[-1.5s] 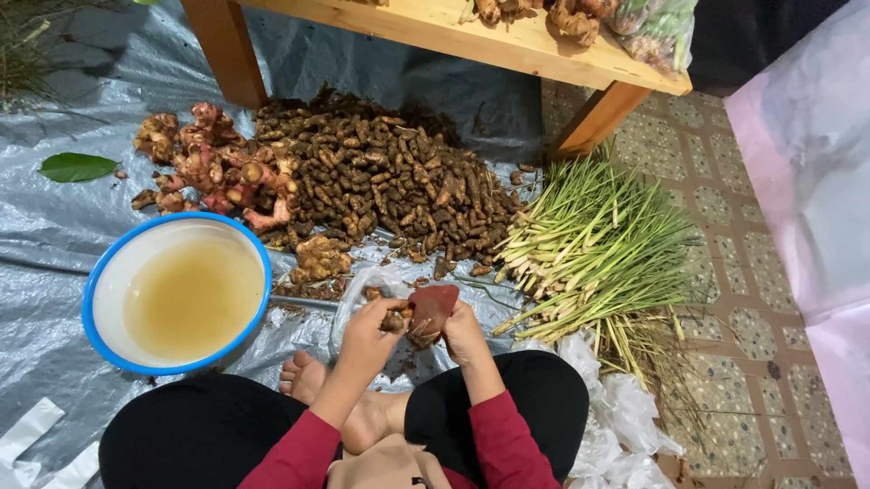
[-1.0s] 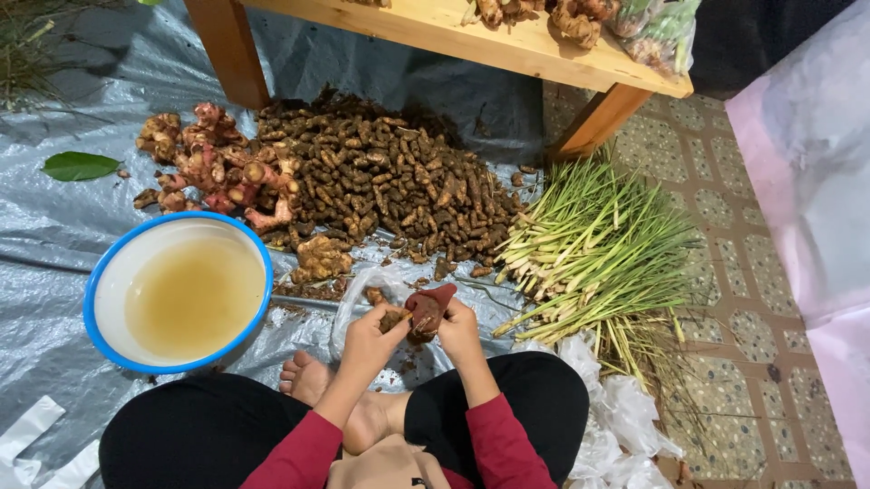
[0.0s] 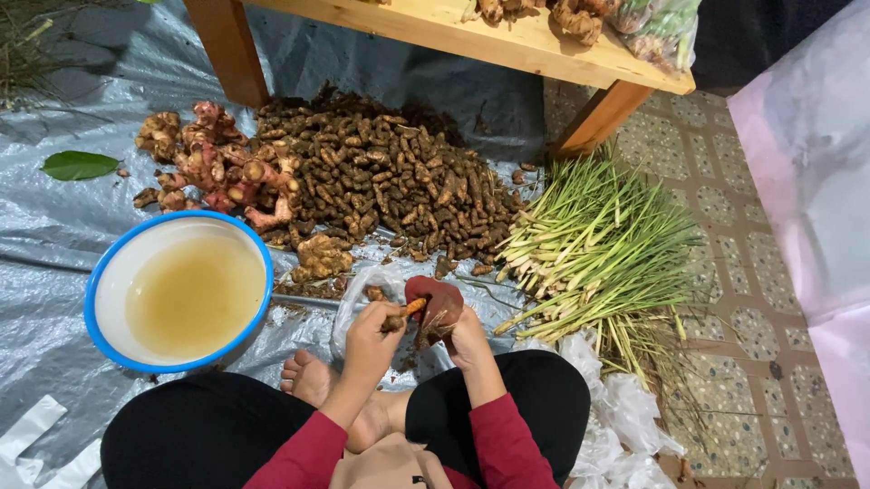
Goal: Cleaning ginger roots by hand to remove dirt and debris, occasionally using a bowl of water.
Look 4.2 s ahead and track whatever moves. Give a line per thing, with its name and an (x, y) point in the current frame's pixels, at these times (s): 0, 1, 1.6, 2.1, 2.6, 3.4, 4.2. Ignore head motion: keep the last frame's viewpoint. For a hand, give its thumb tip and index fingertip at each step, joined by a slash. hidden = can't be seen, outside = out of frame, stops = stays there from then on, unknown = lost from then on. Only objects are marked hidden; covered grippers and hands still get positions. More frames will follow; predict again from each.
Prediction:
dark red cloth: (435, 306) (458, 307) (446, 302) (435, 291) (439, 301) (468, 300) (464, 302)
branched orange-brown ginger root: (401, 315) (380, 306) (399, 291) (410, 289) (417, 295) (424, 307) (423, 302)
left hand: (402, 319)/(402, 316) (365, 313)/(361, 310) (392, 279)/(404, 276) (414, 285)/(413, 285) (425, 289)/(420, 288) (431, 319)/(426, 298) (413, 284)/(425, 282)
right hand: (434, 301)/(432, 303) (459, 298)/(462, 297) (444, 288)/(440, 285) (426, 301)/(430, 292) (434, 302)/(437, 291) (463, 295)/(468, 289) (457, 299)/(461, 293)

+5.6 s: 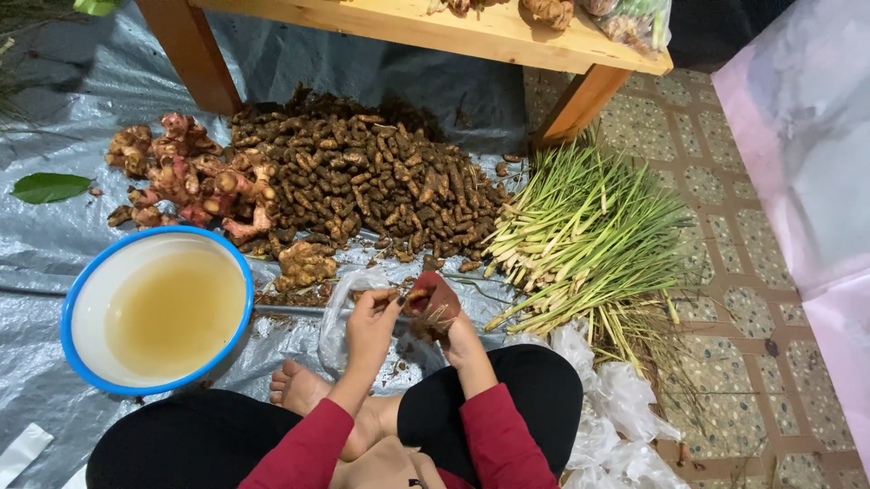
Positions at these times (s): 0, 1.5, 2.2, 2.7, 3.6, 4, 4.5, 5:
dark red cloth: (432, 302) (421, 294) (435, 302) (429, 300) (427, 310) (449, 297) (444, 286) (438, 290)
branched orange-brown ginger root: (405, 299) (395, 300) (405, 305) (392, 299) (401, 324) (395, 301) (404, 294) (403, 292)
left hand: (400, 299)/(395, 293) (390, 304)/(391, 289) (384, 310)/(393, 295) (391, 307)/(382, 292) (403, 336)/(411, 319) (393, 311)/(390, 293) (395, 306)/(385, 281) (402, 302)/(394, 282)
right hand: (437, 276)/(424, 291) (413, 318)/(417, 304) (434, 294)/(433, 291) (422, 308)/(425, 299) (423, 312)/(420, 305) (441, 295)/(442, 292) (440, 289)/(436, 293) (429, 294)/(428, 296)

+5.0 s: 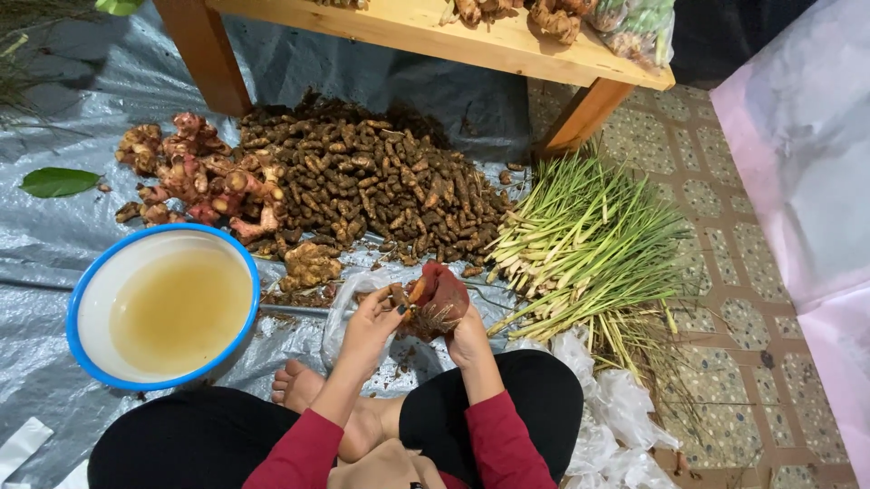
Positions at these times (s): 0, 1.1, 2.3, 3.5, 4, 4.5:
branched orange-brown ginger root: (405, 297) (408, 317) (406, 308) (399, 300) (394, 300) (372, 303)
left hand: (404, 308)/(396, 288) (396, 320)/(390, 296) (401, 323)/(400, 312) (387, 309)/(392, 305) (388, 310)/(390, 300) (398, 317)/(380, 300)
right hand: (430, 300)/(429, 303) (442, 285)/(432, 289) (410, 304)/(411, 301) (442, 284)/(429, 291) (428, 303)/(428, 278) (432, 309)/(432, 295)

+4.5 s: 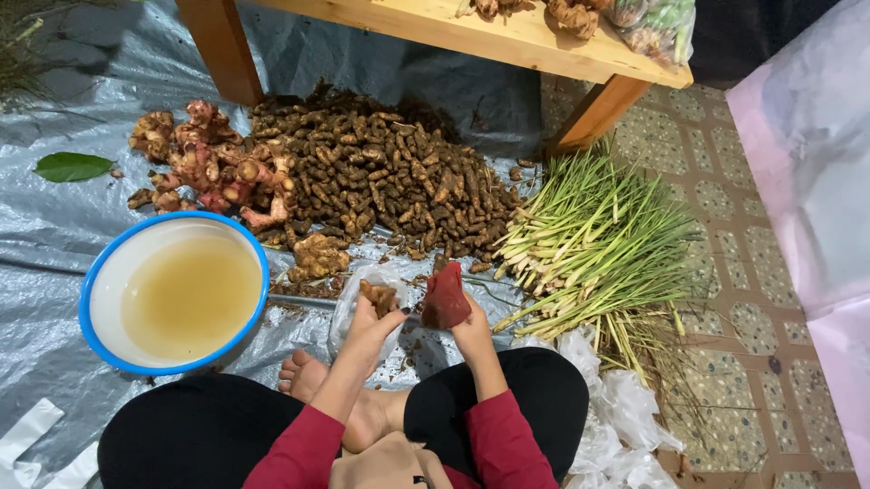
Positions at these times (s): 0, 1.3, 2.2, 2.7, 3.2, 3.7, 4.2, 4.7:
dark red cloth: (444, 296) (424, 308) (396, 304) (399, 288) (397, 292) (410, 298) stops
branched orange-brown ginger root: (379, 296) (377, 290) (359, 268) (364, 261) (356, 257) (335, 263) (341, 263) (360, 271)
left hand: (405, 311)/(387, 293) (398, 304)/(392, 294) (388, 273)/(378, 271) (398, 274)/(386, 266) (388, 265)/(375, 259) (363, 267)/(350, 260) (369, 266)/(358, 260) (392, 283)/(382, 271)
right hand: (439, 304)/(439, 290) (460, 295)/(452, 296) (420, 349)/(416, 349) (433, 301)/(427, 283) (418, 320)/(414, 297) (479, 289)/(468, 290) (471, 326)/(460, 298) (416, 319)/(452, 284)

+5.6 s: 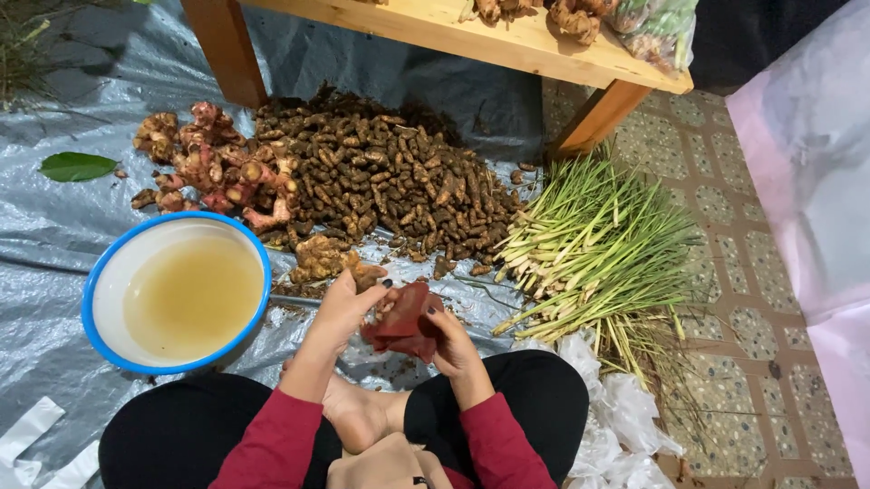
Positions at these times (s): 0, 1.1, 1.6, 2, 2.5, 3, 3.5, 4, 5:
dark red cloth: (405, 321) (432, 296) (430, 290) (425, 290) (438, 291) (444, 288) (425, 295) (439, 295) (439, 287)
branched orange-brown ginger root: (363, 273) (392, 299) (406, 300) (403, 303) (410, 307) (406, 300) (406, 299) (410, 304) (414, 308)
left hand: (389, 289)/(385, 272) (394, 323)/(385, 302) (407, 324)/(400, 307) (406, 320)/(401, 310) (415, 329)/(410, 315) (401, 321)/(396, 307) (408, 329)/(402, 310) (403, 324)/(400, 312) (398, 327)/(404, 314)
right hand: (427, 310)/(419, 303) (442, 339)/(438, 296) (412, 324)/(419, 310) (411, 307)/(414, 301) (436, 293)/(437, 286) (445, 300)/(449, 288) (410, 321)/(421, 296) (437, 294)/(439, 285) (440, 293)/(441, 289)

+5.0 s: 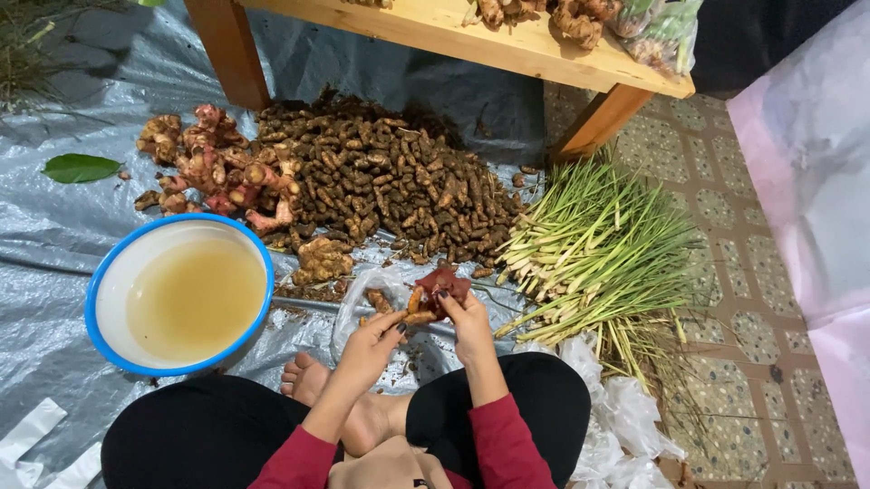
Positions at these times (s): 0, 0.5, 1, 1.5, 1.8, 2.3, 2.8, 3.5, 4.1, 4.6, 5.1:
dark red cloth: (440, 288) (434, 295) (452, 289) (428, 291) (429, 293) (439, 286) (452, 274) (420, 295) (443, 290) (425, 297) (446, 292)
branched orange-brown ginger root: (416, 310) (404, 310) (403, 297) (405, 302) (409, 304) (411, 304) (415, 310) (415, 327) (416, 321) (415, 326) (422, 327)
right hand: (441, 294)/(442, 290) (442, 312)/(438, 296) (457, 313)/(444, 289) (413, 318)/(416, 305) (414, 309)/(417, 300) (440, 286)/(435, 293) (449, 294)/(447, 283) (415, 305)/(428, 316) (446, 293)/(446, 295) (423, 316)/(423, 309) (441, 293)/(443, 293)

